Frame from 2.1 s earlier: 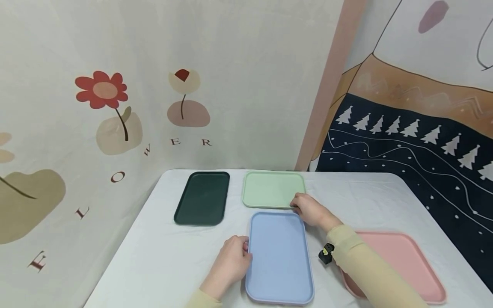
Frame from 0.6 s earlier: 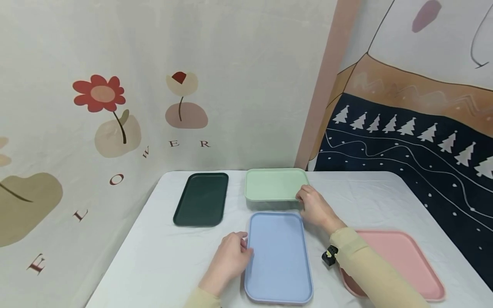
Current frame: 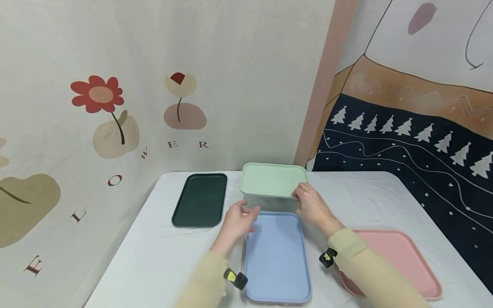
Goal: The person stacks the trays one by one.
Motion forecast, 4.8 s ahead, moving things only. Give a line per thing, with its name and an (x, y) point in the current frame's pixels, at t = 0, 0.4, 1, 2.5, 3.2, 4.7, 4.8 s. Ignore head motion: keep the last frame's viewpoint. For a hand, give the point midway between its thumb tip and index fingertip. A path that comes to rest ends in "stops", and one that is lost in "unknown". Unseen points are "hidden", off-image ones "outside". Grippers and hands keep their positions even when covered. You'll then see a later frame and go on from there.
light green tray: (273, 181) (273, 179) (271, 180) (268, 196) (273, 205) (277, 220) (277, 221)
left hand: (245, 204) (245, 191) (244, 188) (236, 190) (237, 193) (239, 197) (239, 198)
right hand: (292, 200) (289, 200) (285, 205) (287, 188) (292, 185) (293, 202) (294, 203)

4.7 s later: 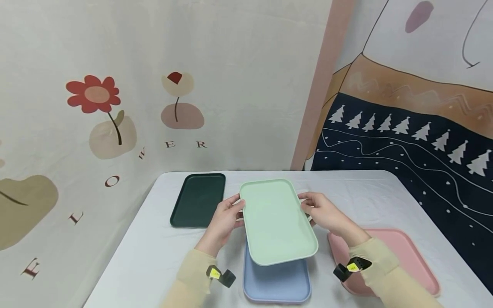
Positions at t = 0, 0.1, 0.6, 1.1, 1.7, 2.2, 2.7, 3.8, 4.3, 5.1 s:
light green tray: (276, 220) (276, 221) (276, 225) (275, 231) (275, 239) (276, 245) (276, 249) (275, 251) stops
left hand: (238, 197) (237, 198) (238, 200) (238, 203) (240, 211) (241, 217) (241, 219) (240, 221) (241, 224) (243, 225)
right hand: (292, 201) (292, 203) (293, 209) (294, 216) (295, 227) (296, 234) (296, 237) stops

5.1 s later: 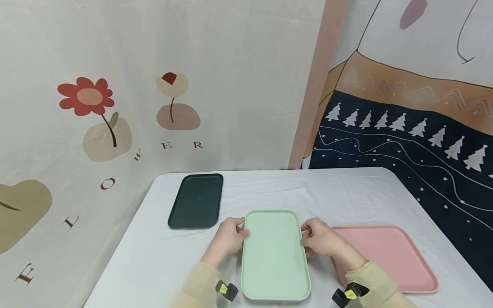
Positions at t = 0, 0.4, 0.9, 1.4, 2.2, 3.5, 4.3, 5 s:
left hand: (240, 225) (241, 226) (239, 226) (238, 225) (235, 223) (195, 207) (168, 207) (160, 209)
right hand: (294, 238) (294, 238) (294, 238) (295, 236) (296, 233) (285, 220) (271, 216) (259, 219)

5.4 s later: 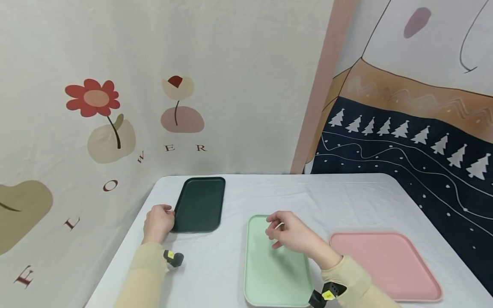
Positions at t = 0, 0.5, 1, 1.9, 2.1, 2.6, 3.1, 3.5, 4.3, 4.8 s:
dark green tray: (200, 204) (201, 204) (203, 205) (204, 204) (207, 203) (218, 200) (224, 200) (231, 200) (253, 203) (260, 211)
left hand: (163, 212) (166, 214) (168, 216) (169, 216) (172, 215) (181, 211) (188, 210) (195, 209) (218, 198) (225, 202)
right hand: (260, 227) (256, 228) (253, 227) (239, 219) (237, 216) (238, 208) (241, 204) (248, 202) (272, 206) (278, 212)

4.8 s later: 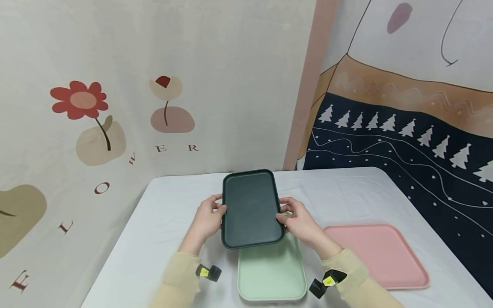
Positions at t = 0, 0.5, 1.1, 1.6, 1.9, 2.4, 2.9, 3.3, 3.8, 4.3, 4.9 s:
dark green tray: (252, 208) (259, 212) (268, 223) (270, 234) (270, 237) (270, 241) (270, 245) (270, 247) (271, 249) stops
left hand: (217, 200) (224, 203) (232, 212) (235, 222) (235, 226) (234, 232) (233, 235) (234, 237) (234, 238) stops
right hand: (270, 208) (277, 209) (286, 219) (289, 230) (289, 235) (289, 240) (290, 245) (291, 247) (291, 248) (292, 251) (292, 252)

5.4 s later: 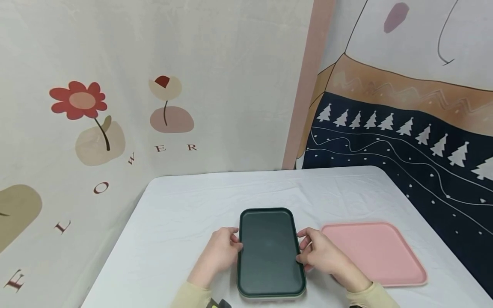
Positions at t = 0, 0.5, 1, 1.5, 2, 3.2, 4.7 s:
left hand: (233, 238) (234, 236) (239, 236) (248, 238) (262, 238) (317, 251) (325, 258)
right hand: (291, 250) (293, 248) (298, 245) (315, 238) (331, 231) (355, 214) (363, 221)

